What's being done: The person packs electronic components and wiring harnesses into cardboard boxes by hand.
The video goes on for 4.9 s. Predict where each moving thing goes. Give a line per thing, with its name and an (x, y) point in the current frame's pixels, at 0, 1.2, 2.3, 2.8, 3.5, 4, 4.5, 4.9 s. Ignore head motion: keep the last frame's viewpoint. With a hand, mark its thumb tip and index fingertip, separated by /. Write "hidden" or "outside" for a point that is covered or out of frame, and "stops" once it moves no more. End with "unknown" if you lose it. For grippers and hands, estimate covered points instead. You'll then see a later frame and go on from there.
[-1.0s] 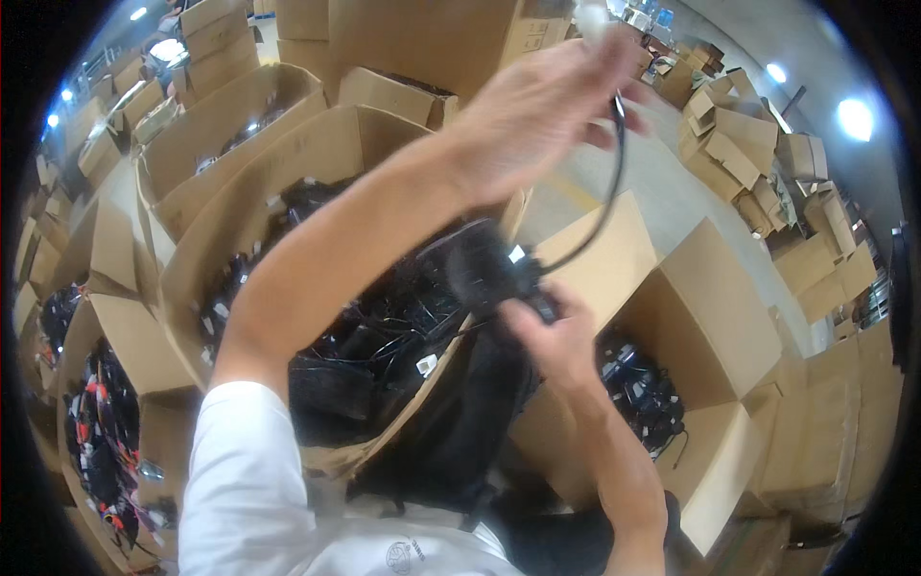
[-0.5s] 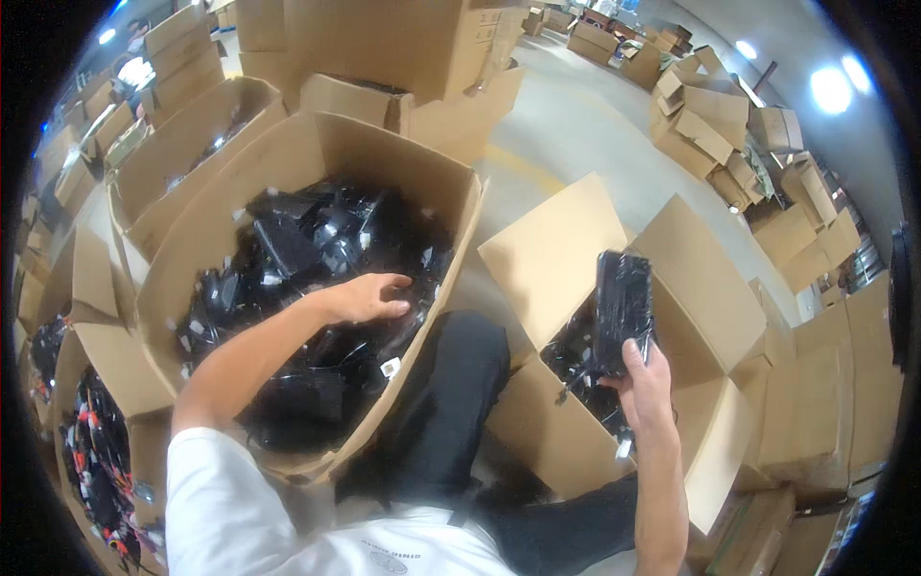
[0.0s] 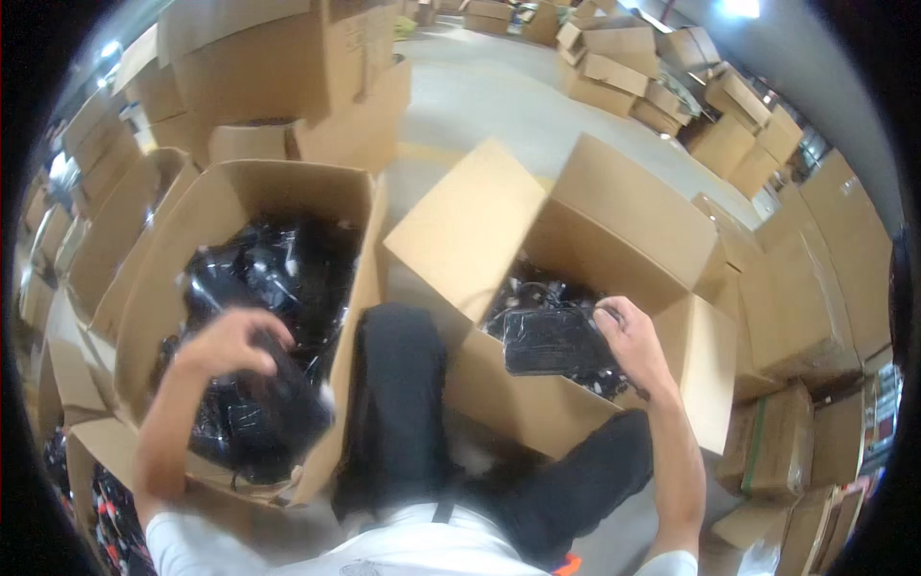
black display unit with cable: (555, 341) (641, 322) (520, 392) (548, 366) (612, 274) (612, 286) (581, 229) (510, 297)
black display unit with cable: (281, 386) (650, 300) (600, 282) (580, 259) (605, 257) (620, 262) (571, 214) (517, 279)
left hand: (263, 368)/(281, 337) (633, 315)/(655, 265) (592, 251)/(574, 227) (573, 231)/(573, 234) (608, 268)/(593, 249) (608, 250)/(596, 237) (572, 234)/(569, 236) (527, 299)/(512, 292)
right hand: (598, 314)/(599, 308) (659, 319)/(640, 330) (539, 419)/(556, 357) (575, 370)/(586, 373) (639, 296)/(625, 313) (661, 266)/(646, 271) (582, 270)/(565, 276) (524, 335)/(520, 332)

